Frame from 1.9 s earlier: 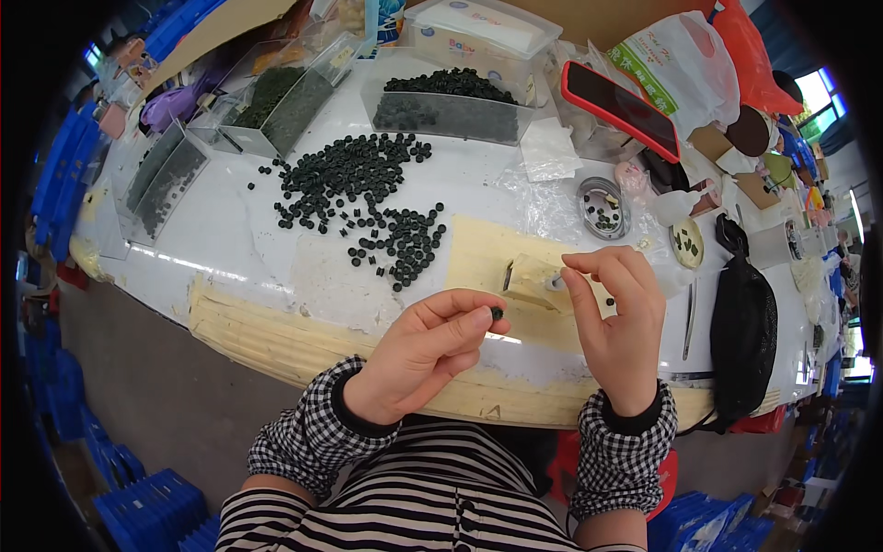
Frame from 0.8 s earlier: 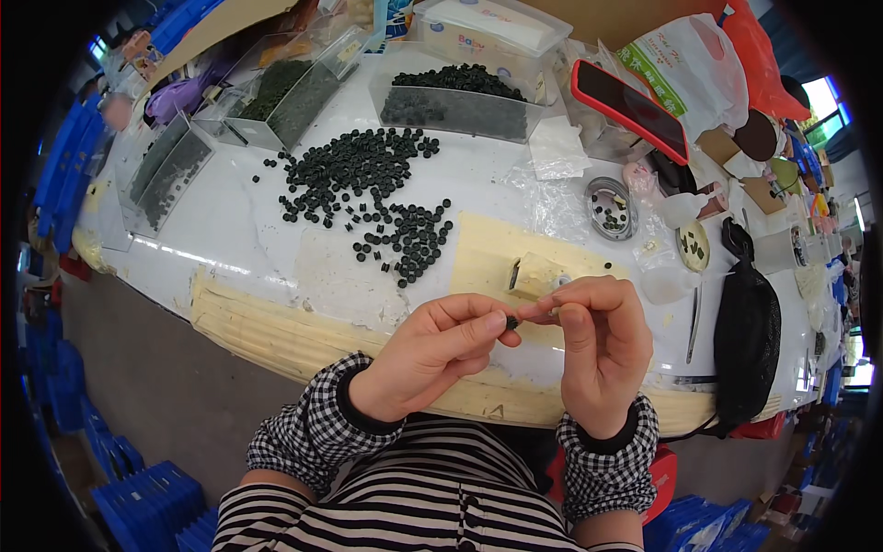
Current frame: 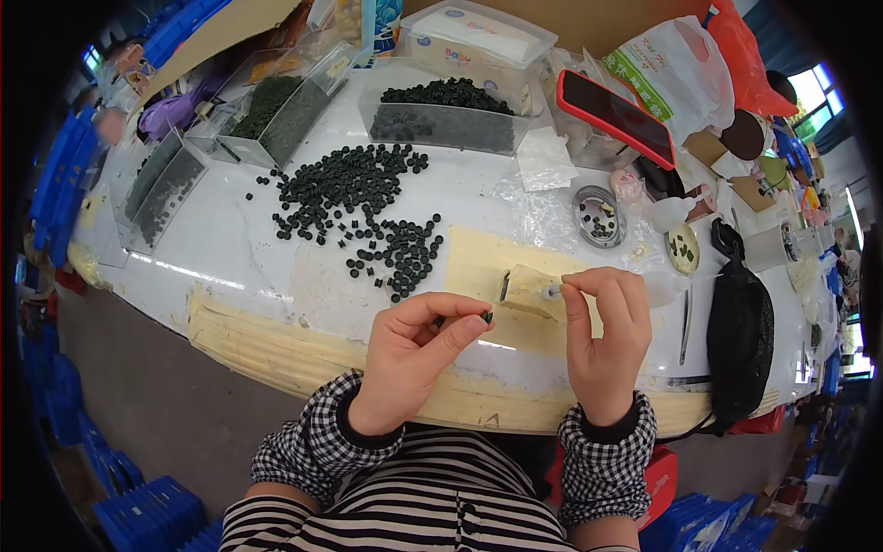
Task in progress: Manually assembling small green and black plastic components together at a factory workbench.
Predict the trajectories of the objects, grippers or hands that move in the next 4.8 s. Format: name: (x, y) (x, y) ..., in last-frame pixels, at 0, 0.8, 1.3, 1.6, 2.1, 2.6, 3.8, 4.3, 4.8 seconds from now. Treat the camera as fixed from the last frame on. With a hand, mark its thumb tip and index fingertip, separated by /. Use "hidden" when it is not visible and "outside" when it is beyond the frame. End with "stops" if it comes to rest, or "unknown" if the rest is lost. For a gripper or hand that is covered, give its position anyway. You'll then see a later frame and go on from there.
small black-green plastic component: (486, 317) (497, 325) stops
left hand: (476, 322)/(483, 306) (484, 342)/(492, 317) (484, 344)/(490, 325) (484, 344)/(490, 325) (480, 346)/(486, 328) (483, 343)/(490, 324) (484, 342)/(491, 323) (479, 346)/(487, 327) (478, 344)/(486, 325)
right hand: (570, 291)/(577, 280) (506, 356)/(504, 320) (500, 363)/(501, 327) stops

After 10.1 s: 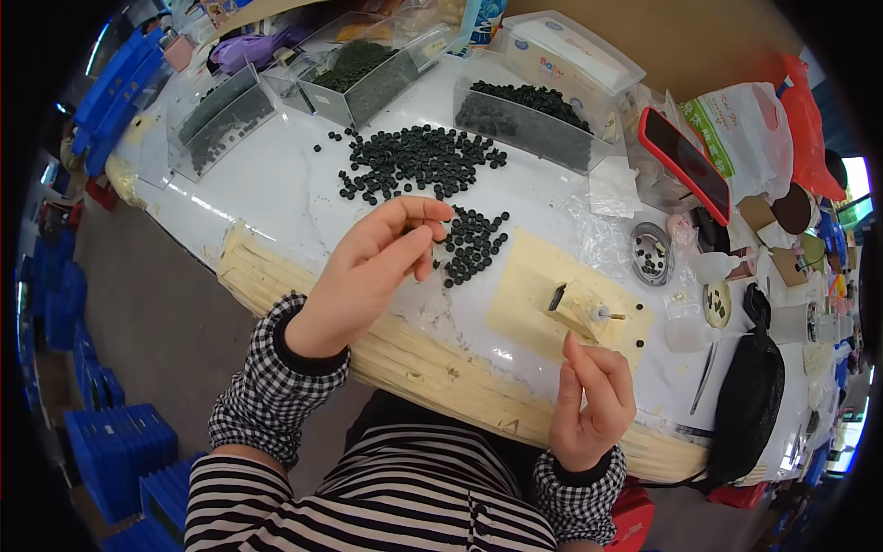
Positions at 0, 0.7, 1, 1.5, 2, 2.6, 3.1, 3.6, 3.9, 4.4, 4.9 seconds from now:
small black-green plastic component: hidden (512, 319) (522, 332) (534, 339) (532, 337) (539, 334) (554, 329) (556, 336) (558, 336) (552, 330) (538, 324)
thin glue applicator needle: (614, 316) (614, 316) (614, 316) (614, 316) (614, 316) (614, 316) (613, 312) (600, 338) (597, 337) (636, 329) (615, 309)
left hand: (424, 234)/(448, 214) (498, 311)/(535, 300) (508, 340)/(528, 307) (518, 349)/(532, 326) (523, 349)/(536, 324) (523, 340)/(540, 318) (535, 331)/(556, 316) (541, 337)/(562, 322) (542, 338)/(563, 323) (538, 334)/(553, 317) (524, 337)/(534, 310)
right hand: (560, 367)/(571, 334) (555, 380)/(566, 352) (548, 371)/(558, 347) (543, 363)/(549, 336) (543, 363)/(551, 339) (566, 359)/(575, 333) (617, 324)/(626, 311) (618, 337)/(613, 326) (612, 336)/(608, 326) (648, 328)/(646, 324) (630, 327)/(653, 298)

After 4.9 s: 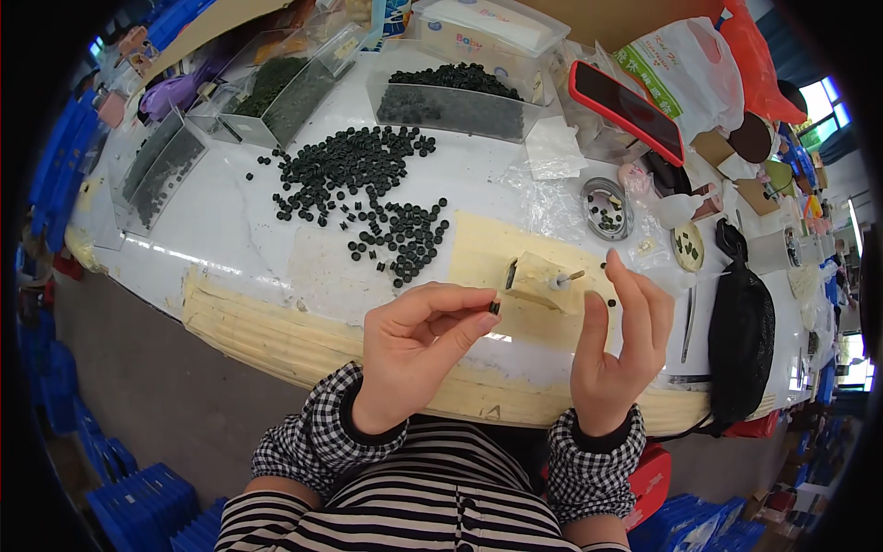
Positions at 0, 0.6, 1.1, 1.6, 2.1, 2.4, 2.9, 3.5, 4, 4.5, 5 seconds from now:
left hand: (482, 324)/(486, 294) (488, 335)/(498, 304) (487, 320)/(496, 299) (486, 326)/(497, 302) stops
right hand: (594, 291)/(611, 257) (509, 345)/(511, 309) (510, 344)/(509, 306) (512, 345)/(511, 307) stops

